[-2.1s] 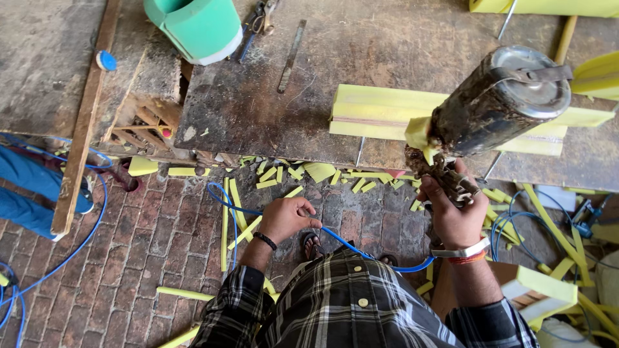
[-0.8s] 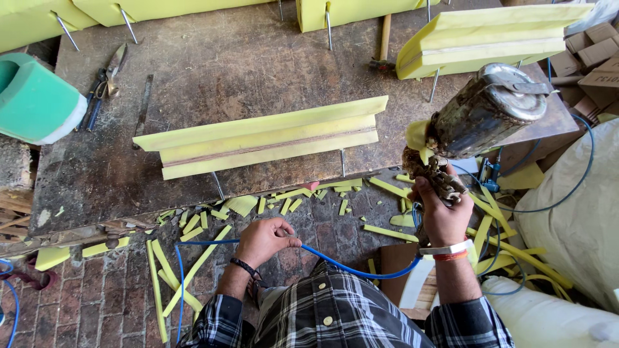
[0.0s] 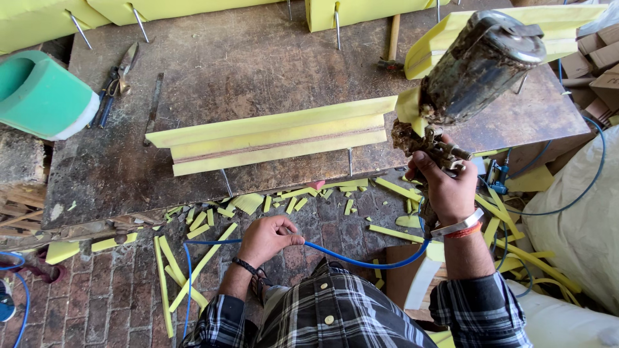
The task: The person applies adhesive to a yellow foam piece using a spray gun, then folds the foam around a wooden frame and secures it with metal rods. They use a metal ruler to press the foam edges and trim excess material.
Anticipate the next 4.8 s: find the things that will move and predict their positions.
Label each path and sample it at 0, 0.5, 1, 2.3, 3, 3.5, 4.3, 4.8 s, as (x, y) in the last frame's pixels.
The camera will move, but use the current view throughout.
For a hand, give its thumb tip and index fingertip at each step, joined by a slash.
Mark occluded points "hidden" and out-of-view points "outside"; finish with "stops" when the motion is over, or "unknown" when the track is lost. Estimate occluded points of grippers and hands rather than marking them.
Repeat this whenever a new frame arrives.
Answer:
metal spray gun with canister: (450, 102) (456, 98) (484, 96) (388, 82) (342, 79) (320, 79) (279, 84) (258, 87)
blue air hose: (317, 247) (315, 247) (322, 240) (293, 246) (271, 248) (255, 249) (225, 254) (209, 256)
left hand: (303, 241)/(294, 235) (303, 243)/(292, 235) (311, 236)/(301, 229) (282, 239)/(271, 233) (263, 244)/(252, 240) (249, 244)/(239, 239) (223, 249)/(215, 245) (209, 252)/(201, 247)
right hand: (419, 154)/(422, 145) (424, 149)/(433, 131) (443, 141)/(452, 125) (371, 137)/(372, 130) (334, 132)/(338, 122) (316, 132)/(318, 120) (276, 135)/(281, 128) (255, 141)/(267, 125)

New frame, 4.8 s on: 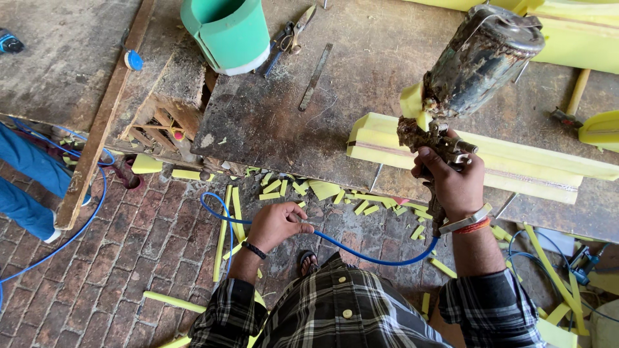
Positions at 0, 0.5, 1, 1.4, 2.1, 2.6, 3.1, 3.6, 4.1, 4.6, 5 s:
metal spray gun with canister: (455, 99) (437, 125) (578, 205) outside (575, 191) (320, 95) (244, 78) (246, 76) (251, 79) (235, 78) (233, 78)
blue air hose: (322, 235) (321, 238) (355, 250) (388, 265) (365, 275) (248, 239) (210, 202) (202, 196) (206, 187) stops
left hand: (313, 228)/(303, 220) (313, 231)/(305, 219) (344, 242)/(338, 227) (372, 254)/(366, 239) (349, 267)/(339, 249) (246, 237)/(238, 214) (198, 232)/(195, 223) (193, 204)/(192, 196) (204, 203)/(209, 193) (194, 227)/(197, 217) (202, 224)/(205, 213)
right hand: (425, 150)/(434, 136) (416, 177)/(428, 157) (505, 229)/(513, 223) (547, 261)/(557, 254) (469, 222)/(465, 215) (325, 150)/(342, 129) (263, 127)/(280, 119) (262, 145)/(291, 128) (272, 150)/(295, 126) (260, 150)/(282, 122) (255, 147)/(281, 129)

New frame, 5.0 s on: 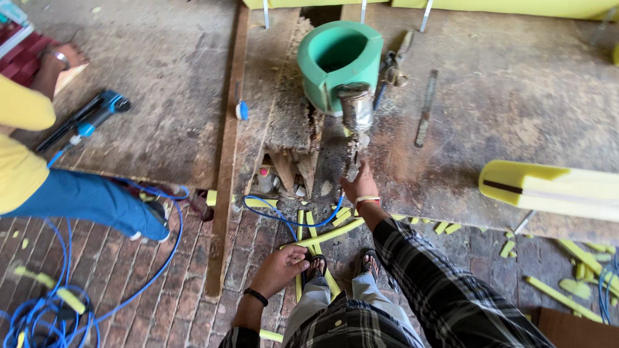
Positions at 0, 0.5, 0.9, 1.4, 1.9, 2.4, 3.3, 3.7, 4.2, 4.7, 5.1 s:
yellow foam-covered panel with rods: (561, 190) (561, 190) (561, 190) (575, 187) (518, 194) outside outside outside stops
left hand: (307, 265)/(305, 252) (343, 235)/(348, 224) (404, 228)/(417, 204) (420, 202)/(405, 168) (388, 205)/(384, 187) (445, 199)/(439, 184) (580, 248)/(579, 231) (597, 229)/(597, 224) (575, 199)/(570, 196) (571, 169)/(570, 166) (554, 169)/(553, 179)
right hand: (340, 177)/(364, 156) (415, 228)/(429, 222) (494, 260)/(506, 261) (567, 270)/(583, 268) (542, 233)/(563, 220) outside outside outside (594, 232)/(597, 221) outside/(588, 161) (599, 192)/(549, 173)

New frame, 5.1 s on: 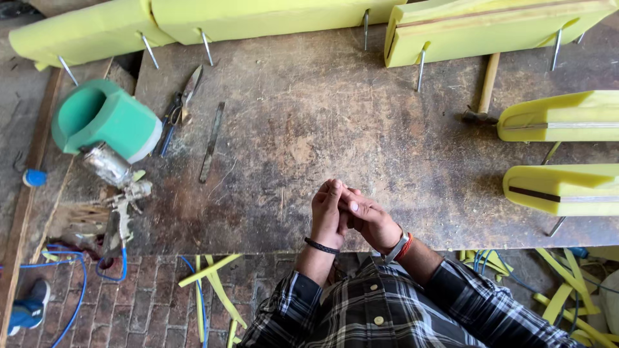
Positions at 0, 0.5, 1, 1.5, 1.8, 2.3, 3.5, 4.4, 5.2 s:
yellow foam-covered panel with rods: (493, 31) (493, 31) (493, 31) (497, 29) (501, 25) (381, 88) (317, 174) (321, 176) (319, 167)
left hand: (333, 180)/(344, 188) (365, 171)/(354, 154) (363, 132)/(351, 102) (379, 95)/(367, 62) (379, 108)/(368, 72) (282, 174)/(269, 149) (263, 194)/(256, 162) (246, 186)/(238, 180) (242, 178)/(236, 170)
right hand: (352, 201)/(330, 184) (416, 137)/(403, 135) (459, 83)/(471, 78) (501, 78)/(467, 76) (512, 73)/(476, 60) (416, 131)/(379, 128) (380, 209)/(366, 200) (414, 191)/(438, 168) (410, 174)/(428, 162)

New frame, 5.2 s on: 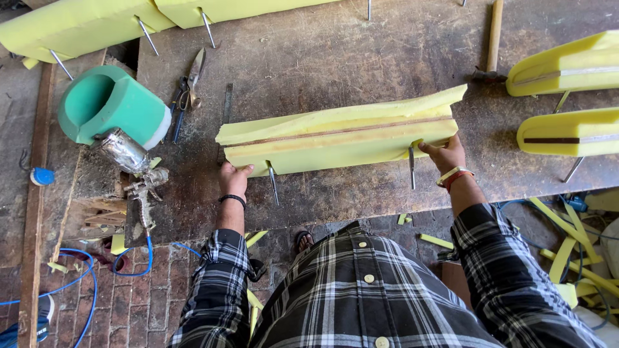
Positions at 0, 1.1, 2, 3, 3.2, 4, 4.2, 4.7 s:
yellow foam-covered panel with rods: (340, 136) (345, 135) (354, 134) (319, 146) (309, 147) (305, 137) stops
left hand: (253, 164)/(245, 156) (257, 159)/(246, 150) (264, 159)/(254, 152) (391, 161)/(392, 143) (413, 125)/(410, 104) (388, 144)/(397, 123) (391, 144)/(396, 118) (388, 133)/(388, 119)
right hand: (419, 144)/(435, 131) (424, 144)/(441, 137) (434, 144)/(458, 137) (420, 155)/(434, 136) (409, 159)/(421, 139) (406, 145)/(410, 108) (404, 145)/(406, 108) (401, 137)/(400, 113)

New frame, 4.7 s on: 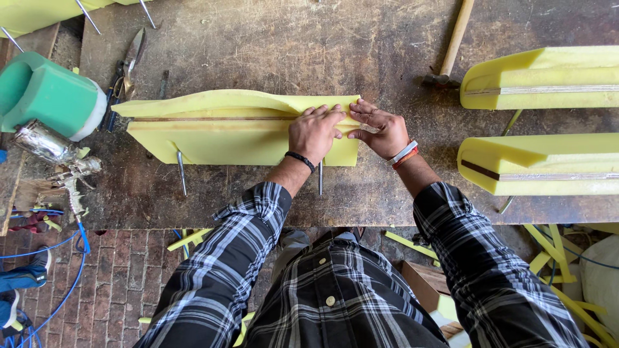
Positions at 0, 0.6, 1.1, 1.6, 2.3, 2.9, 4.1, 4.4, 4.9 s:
yellow foam-covered panel with rods: (242, 129) (245, 125) (245, 126) (247, 126) (261, 123) (260, 124) (251, 127) (261, 131) (278, 125)
left hand: (340, 131)/(342, 116) (337, 116)/(343, 119) (341, 130)/(340, 107) (311, 143)/(313, 93) (322, 114)/(326, 103) (327, 125)/(328, 99) (327, 128)/(318, 94) (285, 123)/(278, 103) (296, 121)/(294, 107)
right hand: (348, 139)/(349, 113) (349, 134)/(351, 112) (343, 123)/(350, 117) (350, 128)/(352, 106) (327, 118)/(328, 107) (334, 119)/(337, 110) (336, 123)/(338, 112) (347, 133)/(347, 111) (300, 131)/(303, 91)

